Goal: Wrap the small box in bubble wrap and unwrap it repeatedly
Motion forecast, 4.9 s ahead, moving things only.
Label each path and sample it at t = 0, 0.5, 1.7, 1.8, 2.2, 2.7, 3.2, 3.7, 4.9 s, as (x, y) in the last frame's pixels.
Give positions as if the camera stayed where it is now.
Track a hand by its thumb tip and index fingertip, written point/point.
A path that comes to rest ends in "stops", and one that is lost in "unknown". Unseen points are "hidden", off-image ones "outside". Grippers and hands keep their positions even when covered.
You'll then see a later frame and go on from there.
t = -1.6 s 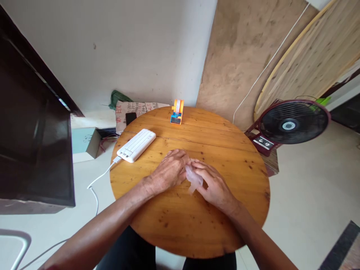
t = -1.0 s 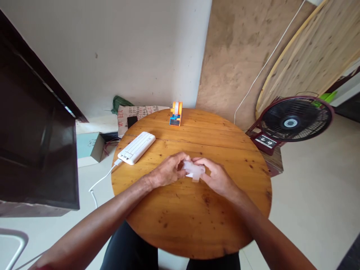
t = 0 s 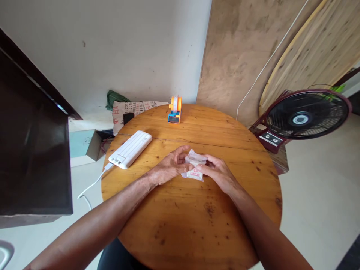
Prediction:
left hand: (197, 167)/(192, 148) (198, 167)/(194, 149) (197, 165)/(195, 150) (198, 165)/(196, 151) (198, 165)/(196, 152) (199, 166)/(198, 153) (197, 164)/(197, 154) (197, 162)/(196, 152) (196, 159)/(195, 149)
right hand: (197, 167)/(194, 161) (199, 166)/(195, 160) (201, 164)/(194, 158) (202, 164)/(195, 157) (204, 162)/(199, 160) (203, 163)/(197, 162) (203, 170)/(197, 167) (209, 168)/(203, 165) (214, 163)/(209, 155)

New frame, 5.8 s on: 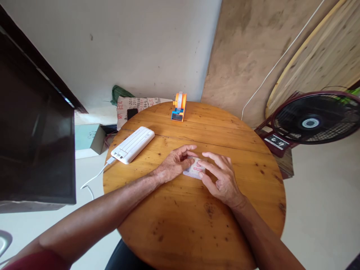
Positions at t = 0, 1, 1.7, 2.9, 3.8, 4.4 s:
small white box with red logo: (196, 169) (195, 168) (197, 166) (197, 169) (199, 170) (204, 178)
pinkish bubble wrap sheet: (195, 169) (194, 168) (196, 168) (196, 170) (199, 171) (205, 174)
left hand: (199, 160)/(198, 149) (200, 161)/(199, 151) (195, 157)/(193, 146) (199, 164)/(198, 151) (204, 172)/(203, 153) (205, 186)/(207, 154)
right hand: (203, 173)/(198, 164) (201, 173)/(196, 164) (212, 166)/(207, 161) (204, 169)/(201, 165) (212, 162)/(208, 161) (226, 153)/(221, 152)

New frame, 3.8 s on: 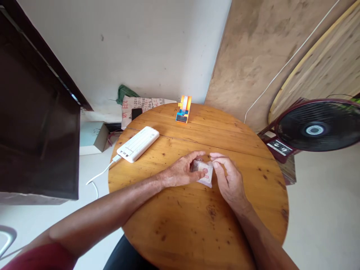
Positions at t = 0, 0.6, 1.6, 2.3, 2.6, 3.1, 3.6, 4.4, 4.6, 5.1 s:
small white box with red logo: (204, 172) (208, 180) (205, 191) (206, 192) (207, 181) (208, 171) stops
pinkish bubble wrap sheet: (203, 173) (209, 176) (208, 179) (205, 182) (207, 167) (206, 165) (204, 166) (204, 160) (205, 160) (200, 167)
left hand: (208, 174)/(208, 155) (208, 188)/(212, 156) (211, 172)/(209, 167) (211, 178)/(211, 162) (205, 161)/(201, 152) (201, 160)/(195, 154) (193, 163)/(193, 144) (188, 146)/(187, 136) (197, 157)/(197, 147) (192, 200)/(206, 193)
right hand: (216, 164)/(212, 163) (231, 157)/(225, 155) (225, 141)/(220, 144) (203, 164)/(209, 163) (219, 152)/(221, 157) (218, 149)/(214, 150) (222, 147)/(222, 151) (227, 154)/(227, 151) (227, 154)/(229, 145) (227, 153)/(231, 141)

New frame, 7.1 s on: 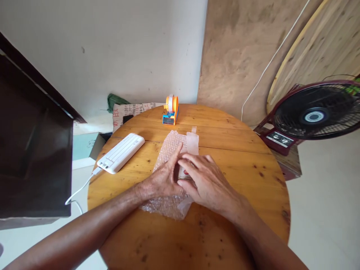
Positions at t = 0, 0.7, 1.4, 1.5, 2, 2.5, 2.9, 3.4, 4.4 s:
small white box with red logo: (184, 173) (242, 168) stops
pinkish bubble wrap sheet: (174, 174) (176, 172) (169, 173) (173, 172) (178, 176) (179, 171) (181, 174) (178, 174) (179, 169)
left hand: (190, 192)/(182, 143) (185, 213)/(199, 174) unknown
right hand: (184, 179)/(177, 168) (249, 174)/(248, 162) (163, 164)/(168, 165) (175, 166)/(177, 161) (194, 182)/(199, 160) (201, 170)/(203, 158) (198, 152)/(202, 149) (201, 152)/(203, 149) (202, 151)/(204, 148)

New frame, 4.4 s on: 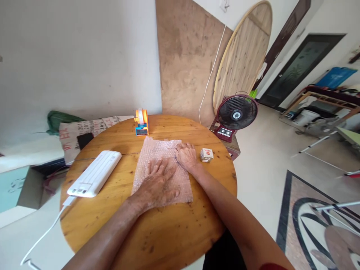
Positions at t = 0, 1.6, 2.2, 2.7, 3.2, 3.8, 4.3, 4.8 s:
small white box with red logo: (206, 154) (208, 154) (162, 166) (162, 171) (163, 168) (161, 169) (159, 171) (158, 172)
pinkish bubble wrap sheet: (162, 170) (162, 178) (161, 175) (160, 173) (160, 176) (159, 174) (158, 176) (153, 170)
left hand: (178, 193)/(176, 168) (176, 199)/(177, 172) (175, 200)/(177, 172) (152, 173)/(157, 172) (149, 175)/(158, 168) (150, 177)/(162, 157) (155, 176)/(167, 163) (156, 176)/(161, 172)
right hand: (177, 150)/(178, 148) (208, 164)/(205, 155) (166, 171)/(161, 164) (166, 180)/(163, 166) (168, 176)/(165, 163) (168, 178)/(164, 158) (172, 180)/(173, 173) (172, 191)/(166, 192)

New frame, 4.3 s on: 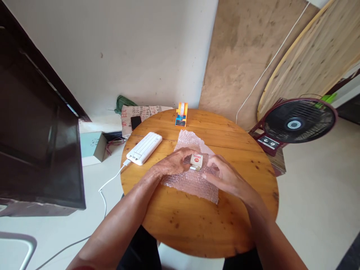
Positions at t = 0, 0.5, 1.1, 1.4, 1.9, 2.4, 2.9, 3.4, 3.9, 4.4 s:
small white box with red logo: (196, 162) (195, 162) (195, 161) (197, 163) (197, 163) (197, 163) (197, 163) (200, 165) (204, 169) (205, 169)
pinkish bubble wrap sheet: (192, 167) (188, 160) (194, 153) (194, 153) (196, 154) (197, 155) (200, 157) (198, 154) (195, 155) (193, 154)
left hand: (189, 166)/(202, 158) (190, 166)/(194, 164) (195, 166)/(198, 156) (196, 159)/(195, 159) (201, 161)/(192, 161) (199, 162)/(194, 157) (198, 162)/(199, 158) (199, 161)/(200, 158) (179, 159)/(181, 159) (181, 160)/(174, 157)
right hand: (206, 175)/(207, 169) (203, 185)/(196, 184) (206, 159)/(202, 163) (204, 159)/(204, 163) (207, 160)/(207, 164) (209, 162)/(212, 164) (207, 161)/(207, 151) (204, 166)/(196, 165) (198, 168)/(197, 167) (199, 168)/(198, 168)

